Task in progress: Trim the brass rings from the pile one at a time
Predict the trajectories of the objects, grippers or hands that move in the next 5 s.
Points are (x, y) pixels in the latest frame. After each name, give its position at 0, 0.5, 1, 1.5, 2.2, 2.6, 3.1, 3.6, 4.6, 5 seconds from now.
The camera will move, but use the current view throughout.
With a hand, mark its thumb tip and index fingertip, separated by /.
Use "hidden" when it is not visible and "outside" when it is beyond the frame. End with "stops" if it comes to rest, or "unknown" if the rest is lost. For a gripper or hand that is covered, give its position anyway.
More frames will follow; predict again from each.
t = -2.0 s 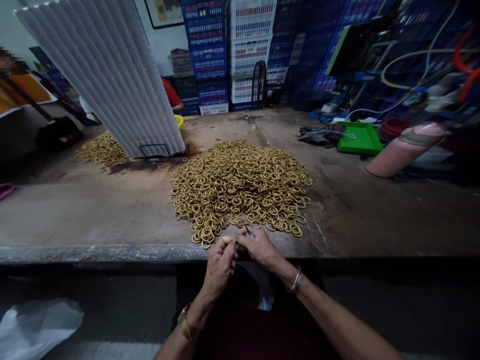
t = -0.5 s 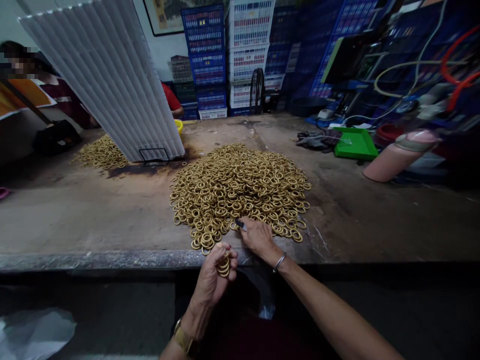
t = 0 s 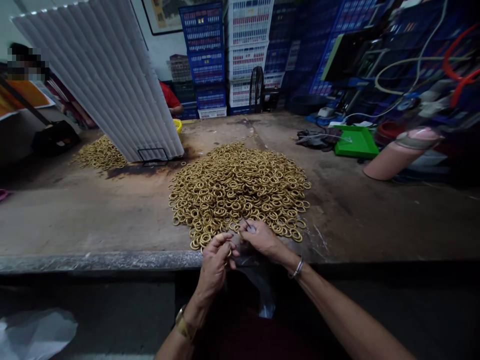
small dark snips: (249, 227) (248, 232) (249, 231) (248, 238) (248, 230) (239, 224) (243, 240) (246, 236) (241, 250) (241, 226)
bunch of brass rings: (227, 255) (228, 258) (230, 261) (231, 264) (229, 265) (222, 267) (225, 264) hidden hidden (224, 265)
brass ring: hidden (242, 247) (236, 244) (236, 244) (232, 248) hidden hidden hidden hidden hidden
left hand: (231, 241)/(232, 236) (239, 245)/(242, 242) (237, 246)/(238, 248) (234, 246)/(236, 255) (230, 247)/(234, 256) (224, 246)/(227, 245) (228, 239)/(230, 242) (233, 243)/(234, 247) (233, 243)/(234, 252) (226, 242)/(229, 252)
right hand: (243, 234)/(241, 236) (241, 248)/(242, 246) (238, 237)/(241, 243) (241, 239)/(242, 246) (250, 234)/(245, 231) (241, 228)/(240, 225) (241, 242)/(236, 238) (237, 237)/(238, 248) (241, 251)/(238, 256) (241, 229)/(240, 228)

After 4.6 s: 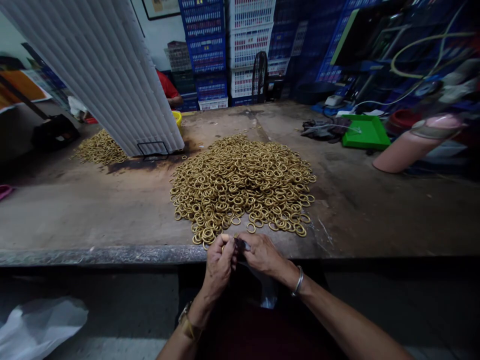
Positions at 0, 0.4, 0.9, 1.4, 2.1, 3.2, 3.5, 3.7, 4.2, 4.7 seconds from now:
small dark snips: (243, 245) (243, 221) (235, 215) (251, 220) (252, 232) (255, 229) (253, 225) (252, 223) (250, 234) (251, 231)
brass ring: hidden hidden hidden (241, 237) (238, 242) (229, 244) hidden hidden hidden hidden
left hand: (235, 238)/(236, 247) (228, 238)/(231, 247) (224, 238)/(226, 242) (238, 242)/(239, 233) (237, 240)/(238, 248) (228, 237)/(230, 244) (227, 240)/(230, 237) (226, 239)/(228, 242) (233, 237)/(233, 237) (239, 242)/(241, 247)
right hand: (243, 246)/(240, 251) (243, 224)/(242, 223) (236, 221)/(237, 216) (241, 230)/(243, 232) (241, 235)/(243, 241) (253, 230)/(255, 227) (250, 227)/(255, 223) (251, 227)/(253, 223) (247, 237)/(243, 234) (241, 233)/(241, 240)

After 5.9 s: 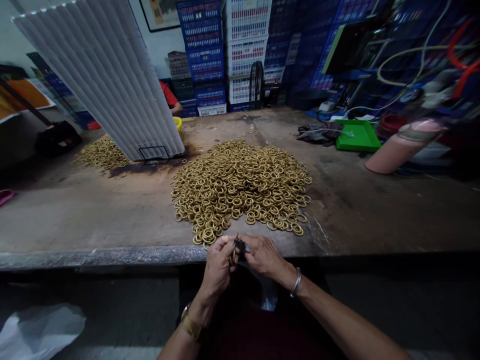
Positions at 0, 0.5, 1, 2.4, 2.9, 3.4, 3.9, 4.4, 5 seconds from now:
small dark snips: (242, 245) (254, 227) (251, 216) (255, 225) (246, 240) (246, 236) (246, 217) (256, 222) (254, 232)
brass ring: (236, 238) (251, 261) hidden hidden hidden hidden hidden hidden hidden
brass ring: hidden hidden hidden (243, 236) (239, 236) (240, 238) (235, 240) hidden hidden
brass ring: hidden hidden hidden hidden hidden hidden hidden (249, 225) (241, 235)
left hand: (235, 239)/(237, 241) (248, 262)/(248, 269) unknown
right hand: (247, 250)/(241, 249) (257, 233)/(254, 229) (254, 222)/(252, 219) (247, 229)/(247, 237) (249, 244)/(245, 246) (249, 240)/(246, 241) (249, 222)/(250, 217) (249, 224)/(250, 224) (244, 232)/(245, 234)

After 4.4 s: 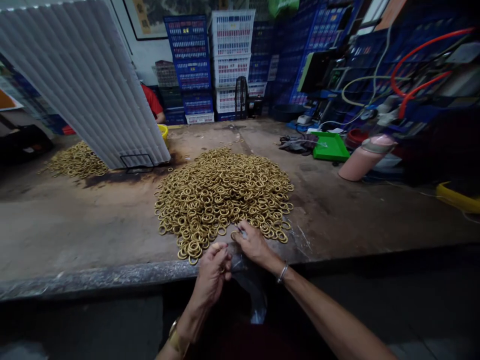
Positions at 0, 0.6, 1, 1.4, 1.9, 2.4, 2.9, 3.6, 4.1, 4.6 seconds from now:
small dark snips: (242, 232) (240, 243) (239, 237) (234, 250) (233, 238) (222, 227) (228, 231) (238, 232) (237, 242) (248, 237)
brass ring: (235, 236) (227, 247) (227, 247) (225, 247) (228, 252) hidden hidden hidden hidden hidden
brass ring: hidden hidden hidden hidden hidden hidden (224, 239) (225, 242) (225, 245) (235, 248)
left hand: (227, 248)/(226, 246) (230, 253)/(232, 254) (227, 248)/(230, 258) (226, 246)/(227, 254) (225, 252)/(225, 262) (212, 250)/(216, 248) (215, 246)/(215, 246) (226, 245)/(224, 244) (226, 249)/(230, 251) (234, 246)/(234, 259)
right hand: (236, 234)/(237, 234) (230, 244)/(231, 246) (230, 241)/(231, 248) (234, 253)/(232, 257) (236, 244)/(233, 243) (221, 231)/(224, 228) (227, 236)/(227, 231) (227, 234)/(230, 237) (227, 242)/(230, 247) (240, 240)/(239, 250)

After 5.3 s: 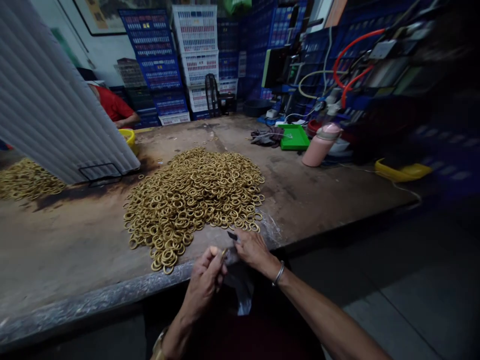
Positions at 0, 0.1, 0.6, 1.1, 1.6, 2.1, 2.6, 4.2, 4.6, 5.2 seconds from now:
small dark snips: (233, 236) (246, 227) (261, 211) (232, 230) (218, 239) (221, 238) (215, 252) hidden (220, 239) (226, 233)
bunch of brass rings: hidden hidden (214, 267) (205, 262) hidden hidden hidden hidden hidden hidden
brass ring: hidden hidden hidden (222, 232) (207, 249) (207, 249) (206, 251) hidden hidden hidden
left hand: (223, 251)/(223, 264) (223, 252)/(224, 262) (216, 249)/(220, 247) (205, 240)/(210, 240) (206, 249)/(210, 254) (203, 249)/(204, 259) (202, 250)/(205, 257) unknown
right hand: (238, 243)/(233, 239) (248, 231)/(244, 226) (261, 214)/(259, 211) (228, 231)/(225, 229) (209, 242)/(212, 250) (210, 243)/(212, 248) (213, 256)/(212, 260) unknown

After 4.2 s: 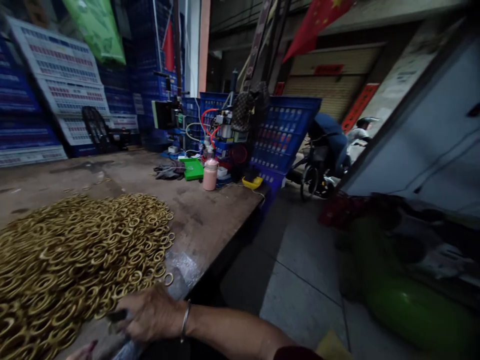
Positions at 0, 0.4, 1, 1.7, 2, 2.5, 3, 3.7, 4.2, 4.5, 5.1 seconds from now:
small dark snips: hidden (115, 330) (122, 316) (121, 327) (121, 337) (113, 359) (164, 277) (147, 301) (106, 345) (106, 334) (111, 334)
brass ring: hidden (100, 350) (95, 357) outside outside outside hidden hidden hidden hidden hidden
brass ring: hidden hidden hidden hidden hidden hidden hidden (140, 320) outside stops

